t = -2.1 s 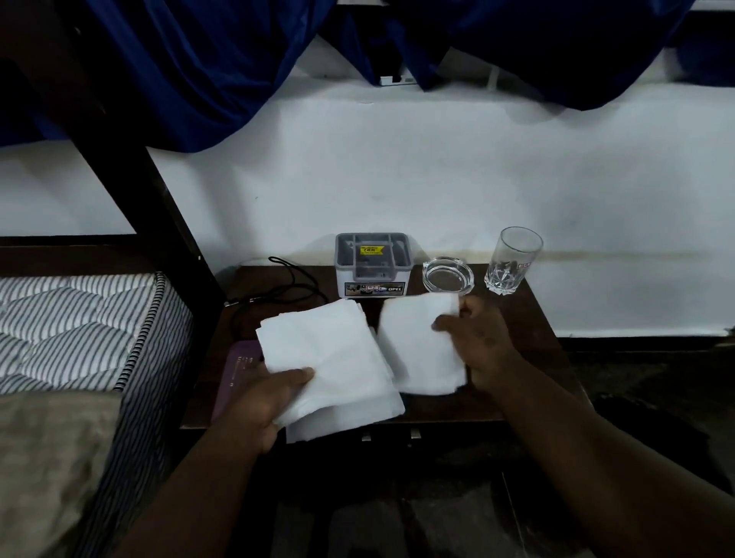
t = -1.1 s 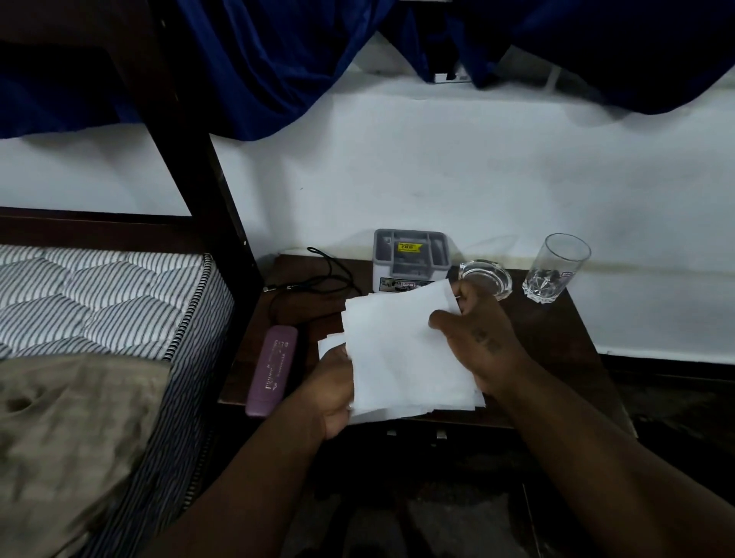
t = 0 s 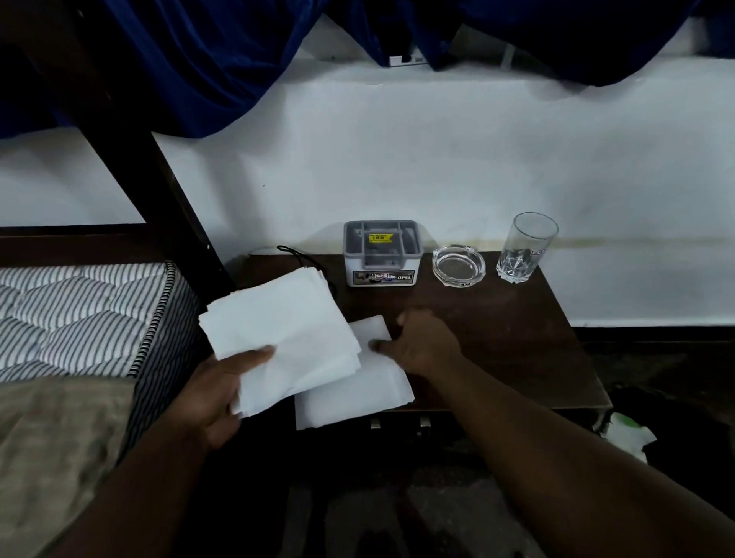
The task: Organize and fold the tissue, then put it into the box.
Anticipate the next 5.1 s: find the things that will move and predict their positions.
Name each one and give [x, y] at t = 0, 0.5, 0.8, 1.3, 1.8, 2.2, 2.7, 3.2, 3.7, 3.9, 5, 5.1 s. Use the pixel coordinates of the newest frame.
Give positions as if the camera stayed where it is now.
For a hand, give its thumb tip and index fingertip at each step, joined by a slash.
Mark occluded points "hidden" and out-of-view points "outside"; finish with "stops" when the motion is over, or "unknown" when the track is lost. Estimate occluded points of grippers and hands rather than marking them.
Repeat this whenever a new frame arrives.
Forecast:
stack of white tissues: [281, 337] [277, 331] [305, 337] [384, 359] [373, 344] [383, 348] [383, 351] [399, 341] [403, 340] [397, 340] [440, 247] [443, 224]
white tissue sheet: [358, 385] [346, 380] [403, 311] [385, 249] [370, 339] hidden hidden hidden hidden hidden hidden hidden
left hand: [275, 351]/[282, 332] [274, 344]/[277, 333] [298, 350]/[299, 330] [369, 361]/[369, 346] unknown
right hand: [368, 346]/[400, 330] [369, 354]/[377, 345] [424, 304]/[449, 263] [403, 282]/[421, 236] [400, 327]/[421, 255] [418, 346]/[406, 334] [420, 355]/[411, 331] [406, 333]/[398, 328] [407, 341]/[399, 324] [405, 344]/[395, 328] [448, 247]/[438, 229] [454, 216]/[446, 200]

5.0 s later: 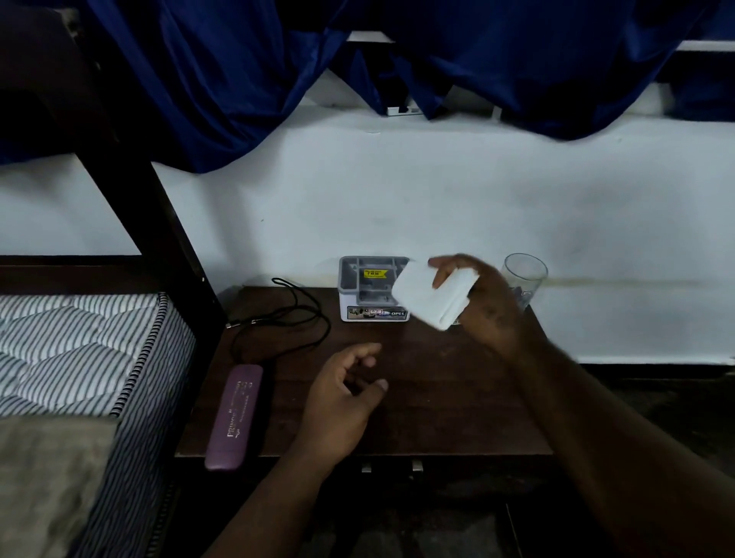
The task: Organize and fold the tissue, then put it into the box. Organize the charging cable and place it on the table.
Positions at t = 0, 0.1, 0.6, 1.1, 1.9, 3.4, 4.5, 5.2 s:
stack of white tissues: [434, 292] [437, 268] [412, 265] stops
black charging cable: [285, 316] [285, 316] [285, 316] [285, 316] [297, 284] hidden hidden hidden
left hand: [382, 385]/[381, 347] [384, 383]/[381, 350] [386, 377]/[383, 354] [385, 376]/[382, 356] [294, 319]/[296, 297] unknown
right hand: [441, 290]/[432, 272] [447, 259]/[440, 244] [422, 249]/[408, 247] [415, 248]/[402, 247] [527, 409]/[529, 384] unknown

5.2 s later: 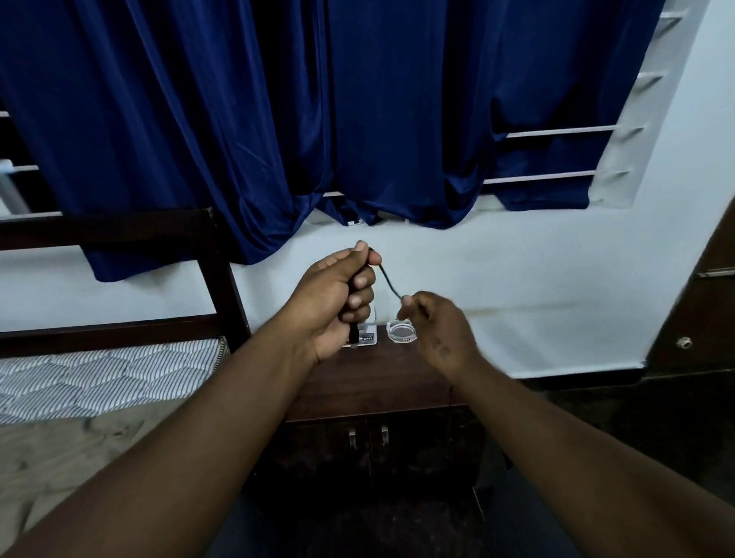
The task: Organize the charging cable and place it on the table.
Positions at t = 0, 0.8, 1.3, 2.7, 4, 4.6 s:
black charging cable: [381, 274] [365, 308] [369, 334] [379, 346] [333, 373] [285, 345]
left hand: [366, 246]/[376, 262] [367, 274]/[378, 298] [372, 314]/[388, 334] [372, 314]/[378, 351] [324, 373]/[331, 371] [277, 335]/[276, 336]
right hand: [403, 296]/[402, 320] [399, 304]/[397, 319] [382, 283]/[389, 293] [379, 309]/[379, 316] [338, 372]/[343, 368] [294, 347]/[293, 342]

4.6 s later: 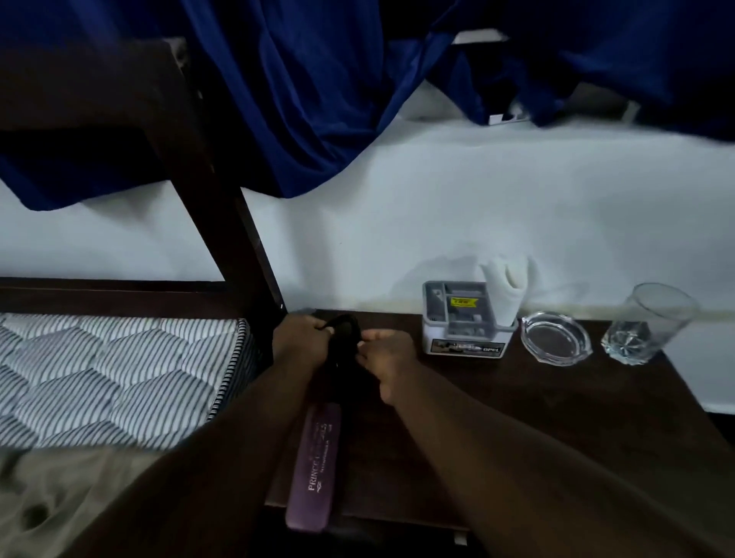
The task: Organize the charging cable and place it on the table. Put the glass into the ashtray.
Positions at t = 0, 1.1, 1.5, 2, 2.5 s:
clear drinking glass: [647, 324] [647, 324] [658, 318] [580, 309] [606, 311]
left hand: [332, 326]/[329, 324] [620, 341]/[616, 314] [665, 341]/[702, 297] [572, 330]/[568, 284] [613, 344]/[571, 274]
right hand: [360, 350]/[358, 339] [689, 357]/[708, 333] [675, 332]/[689, 292] [592, 323]/[602, 288] [602, 326]/[634, 281]

